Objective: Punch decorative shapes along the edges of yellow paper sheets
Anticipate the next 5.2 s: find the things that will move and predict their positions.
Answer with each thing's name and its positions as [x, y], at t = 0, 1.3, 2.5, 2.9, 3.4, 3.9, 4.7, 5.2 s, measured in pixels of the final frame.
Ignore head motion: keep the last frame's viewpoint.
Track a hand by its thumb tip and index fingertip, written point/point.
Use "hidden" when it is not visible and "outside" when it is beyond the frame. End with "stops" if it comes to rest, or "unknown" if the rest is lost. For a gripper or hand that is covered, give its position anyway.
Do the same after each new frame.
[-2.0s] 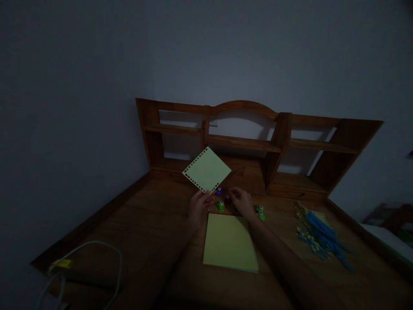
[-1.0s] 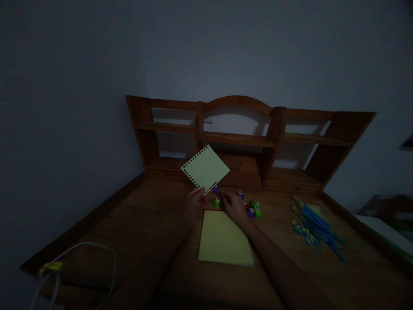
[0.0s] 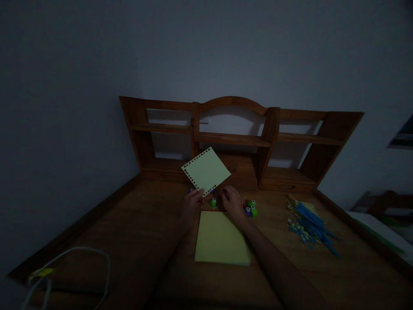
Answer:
yellow paper sheet with punched edges: [206, 171] [201, 169] [219, 189] [212, 177] [214, 181] [219, 184] [226, 189] [224, 185]
purple craft punch: [248, 211] [248, 211] [243, 210] [242, 206] [239, 205] [240, 207] [237, 210] [237, 210]
left hand: [205, 191]/[206, 194] [201, 189]/[202, 193] [220, 202]/[218, 208] [216, 196]/[213, 211] [221, 201]/[215, 209] unknown
right hand: [225, 192]/[221, 191] [251, 215]/[247, 207] [246, 203]/[241, 201] [245, 208]/[242, 203] [244, 207]/[240, 203] [241, 212]/[237, 204] [236, 216]/[236, 209] [236, 216]/[234, 208]

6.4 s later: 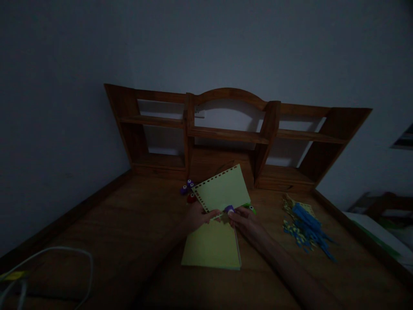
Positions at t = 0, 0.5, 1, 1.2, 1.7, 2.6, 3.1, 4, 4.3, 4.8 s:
right hand: [230, 214]/[229, 214] [231, 213]/[232, 217] [231, 212]/[232, 218] [231, 212]/[234, 220] [231, 214]/[235, 221] [225, 222]/[225, 219] [228, 215]/[228, 215] [234, 209]/[232, 211] stops

